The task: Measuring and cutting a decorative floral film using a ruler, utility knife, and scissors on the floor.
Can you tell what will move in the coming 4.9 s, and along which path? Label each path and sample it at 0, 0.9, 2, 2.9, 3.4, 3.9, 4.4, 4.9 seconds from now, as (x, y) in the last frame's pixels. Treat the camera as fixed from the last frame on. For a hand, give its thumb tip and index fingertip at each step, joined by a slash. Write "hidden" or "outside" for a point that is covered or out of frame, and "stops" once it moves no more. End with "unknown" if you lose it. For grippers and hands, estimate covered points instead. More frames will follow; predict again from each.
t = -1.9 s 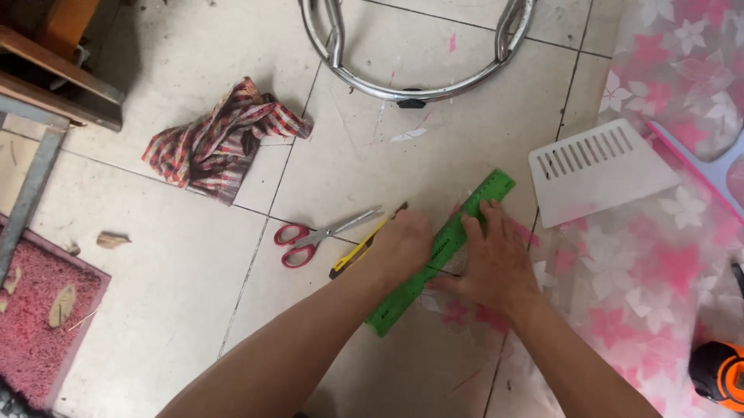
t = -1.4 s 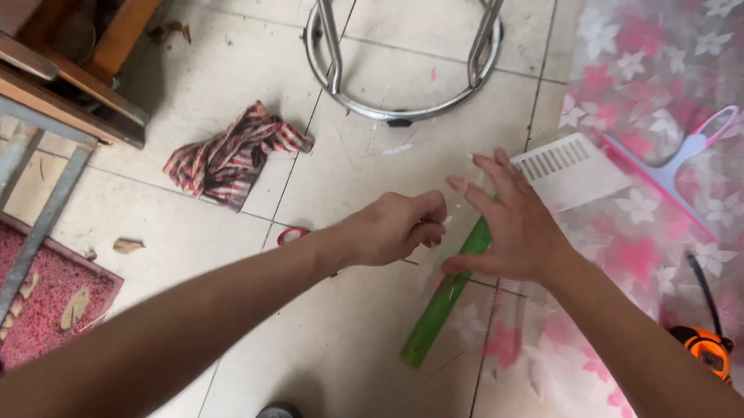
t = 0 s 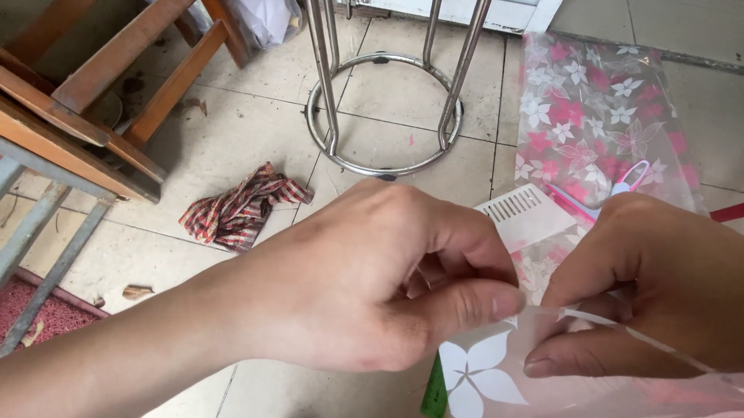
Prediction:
red-handled scissors: (310, 275) (310, 275) (310, 275) (310, 275) (310, 275) (314, 272) (306, 281) (388, 139)
small piece of floral film: (558, 372) (553, 389) (543, 375) (592, 239) (571, 218) (614, 205) (632, 233) (626, 238)
thin film strip: (616, 326) (616, 335) (553, 312) (336, 324) stops
left hand: (506, 306)/(506, 312) (469, 338)/(477, 350) (482, 319)/(487, 333) (441, 211)/(430, 159) (337, 278)/(342, 265) (284, 293)/(307, 277) (286, 295)/(291, 281) (308, 185)/(385, 122)
right hand: (530, 371)/(536, 367) (517, 405)/outside (523, 388)/(527, 366) (654, 260)/(639, 220) (652, 194)/(646, 177) (726, 210)/(716, 189) outside/(735, 199) (731, 241)/(717, 209)

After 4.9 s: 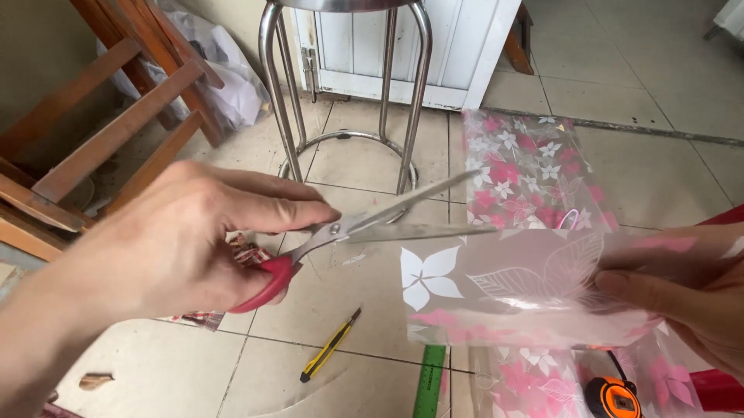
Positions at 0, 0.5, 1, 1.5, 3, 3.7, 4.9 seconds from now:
red-handled scissors: (334, 230) (346, 250) (341, 254) (341, 251) (352, 254) stops
small piece of floral film: (541, 288) (530, 301) (531, 305) (528, 303) (525, 309) stops
left hand: (272, 269)/(331, 217) (275, 273)/(330, 226) (259, 280)/(327, 247) (254, 270)/(326, 250) (284, 274)/(340, 244) (278, 271)/(334, 258) (285, 274)/(353, 261)
right hand: (610, 285)/(596, 260) (611, 296)/(595, 274) (606, 297)/(592, 274) (602, 297)/(587, 278) (600, 303)/(586, 286) (601, 300)/(589, 280) (590, 301)/(584, 273)

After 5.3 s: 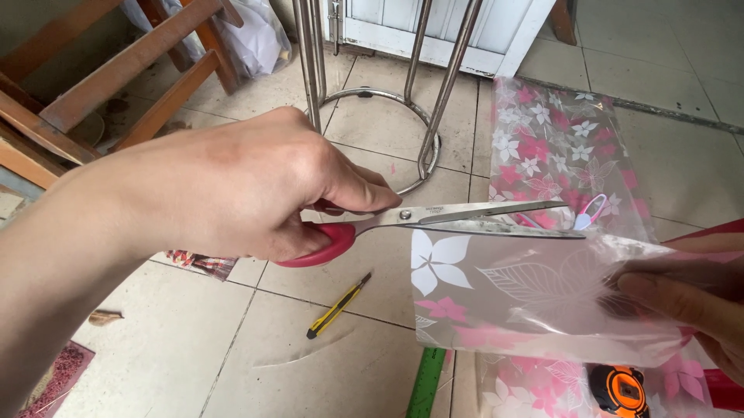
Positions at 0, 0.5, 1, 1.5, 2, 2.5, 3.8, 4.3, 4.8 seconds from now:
red-handled scissors: (405, 215) (407, 215) (413, 216) (413, 219) (417, 220) (417, 220) (368, 214) stops
left hand: (322, 228)/(392, 225) (317, 226)/(338, 237) (327, 227)/(366, 235) (328, 231)/(363, 241) (331, 233)/(341, 239) (337, 236)/(393, 232) (299, 227)/(358, 198) (294, 229)/(355, 204) (295, 239)/(353, 214)
right hand: (634, 287)/(630, 256) (635, 286)/(632, 262) (630, 288)/(632, 257) (632, 287)/(633, 255) (630, 284)/(632, 254) (624, 283)/(628, 253) (646, 290)/(637, 256) (642, 287)/(642, 248) (640, 286)/(637, 258)

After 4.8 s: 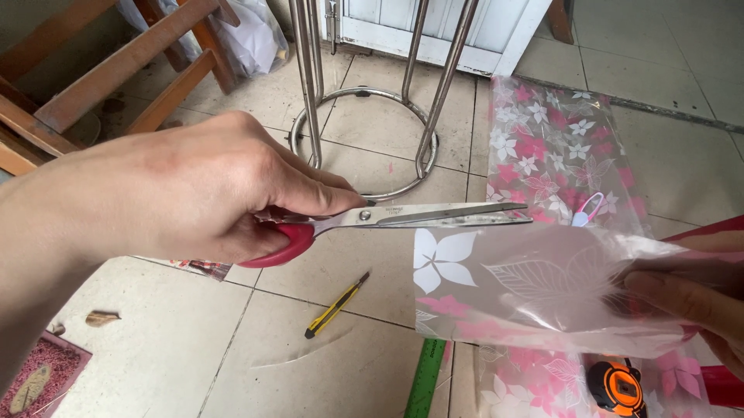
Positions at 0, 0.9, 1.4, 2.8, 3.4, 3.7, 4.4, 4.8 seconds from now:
red-handled scissors: (365, 215) (371, 220) (369, 181) (302, 113) (397, 226) (381, 224) (359, 217) (363, 241)
small piece of floral film: (553, 288) (552, 287) (540, 291) (533, 288) (497, 329) (531, 324) (542, 315) (534, 323)
left hand: (293, 239)/(351, 214) (297, 246)/(354, 218) (418, 255)/(406, 211) (372, 162)/(349, 125) (454, 273)/(411, 215) (443, 299)/(409, 239) (314, 258)/(391, 197) (302, 260)/(386, 209)
right hand: (638, 285)/(634, 257) (638, 285)/(631, 257) (629, 300)/(612, 278) (605, 270)/(574, 262) (558, 302)/(472, 274) (588, 288)/(577, 266) (610, 288)/(598, 280) (608, 291)/(600, 282)

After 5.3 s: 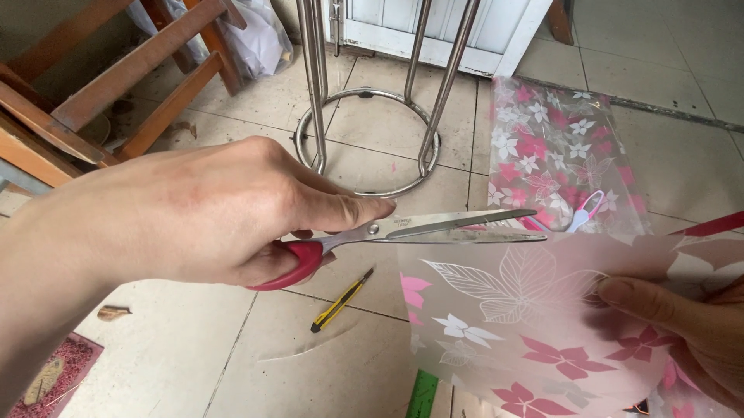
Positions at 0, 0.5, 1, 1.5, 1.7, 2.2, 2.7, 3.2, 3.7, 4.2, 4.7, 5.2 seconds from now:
red-handled scissors: (373, 230) (372, 229) (372, 231) (378, 235) (375, 232) (375, 235) (381, 242) (387, 244) (388, 244) (390, 246) (360, 227) (388, 242)
small piece of floral film: (535, 319) (535, 320) (534, 323) (531, 325) (537, 319) (551, 310) (543, 327) (543, 327) (542, 327) (543, 328) (542, 325) (535, 331)
left hand: (302, 241)/(392, 203) (299, 235)/(390, 217) (302, 240)/(383, 219) (295, 251)/(394, 216) (294, 251)/(392, 212) (294, 246)/(394, 213) (295, 251)/(399, 218) (293, 256)/(406, 221) (298, 248)/(401, 223) (292, 261)/(407, 222) (288, 248)/(390, 198) (307, 262)/(406, 208)
right hand: (610, 284)/(599, 283) (613, 285)/(603, 273) (617, 283)/(605, 280) (618, 285)/(607, 265) (616, 278)/(613, 246) (641, 278)/(636, 254) (632, 286)/(620, 256) (621, 284)/(609, 257) (622, 285)/(611, 253) (623, 284)/(618, 256) (624, 282)/(617, 260) (617, 291)/(611, 279)

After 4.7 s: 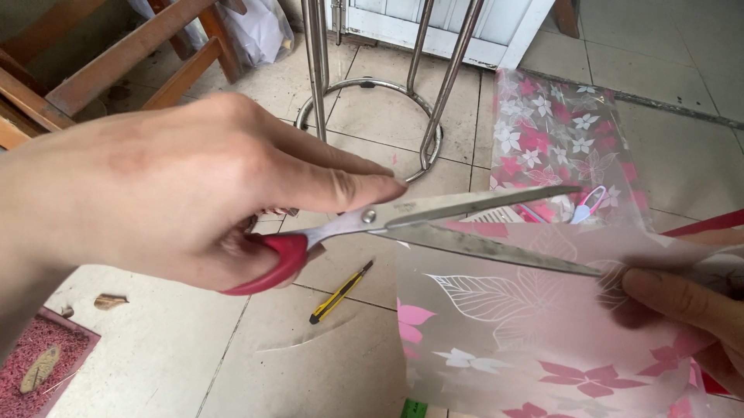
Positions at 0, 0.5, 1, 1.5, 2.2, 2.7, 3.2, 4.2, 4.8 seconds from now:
red-handled scissors: (369, 216) (397, 232) (404, 232) (405, 233) (359, 111) (423, 170) (433, 214) (514, 122) (430, 205)
small piece of floral film: (546, 319) (539, 325) (535, 330) (535, 329) (533, 319) (503, 309) (525, 305) (531, 252) (564, 299)
left hand: (294, 236)/(401, 186) (313, 251)/(416, 197) (318, 249)/(410, 206) (320, 245)/(416, 207) (386, 199)/(413, 126) (459, 243)/(461, 194) (455, 295)/(472, 190) (524, 220)/(538, 154) (354, 247)/(447, 169)
right hand: (631, 277)/(624, 255) (623, 286)/(617, 275) (616, 290)/(607, 272) (615, 286)/(606, 266) (603, 284)/(587, 257) (572, 277)/(541, 263) (583, 274)/(548, 258) (500, 255)/(582, 222) (572, 258)/(573, 215)

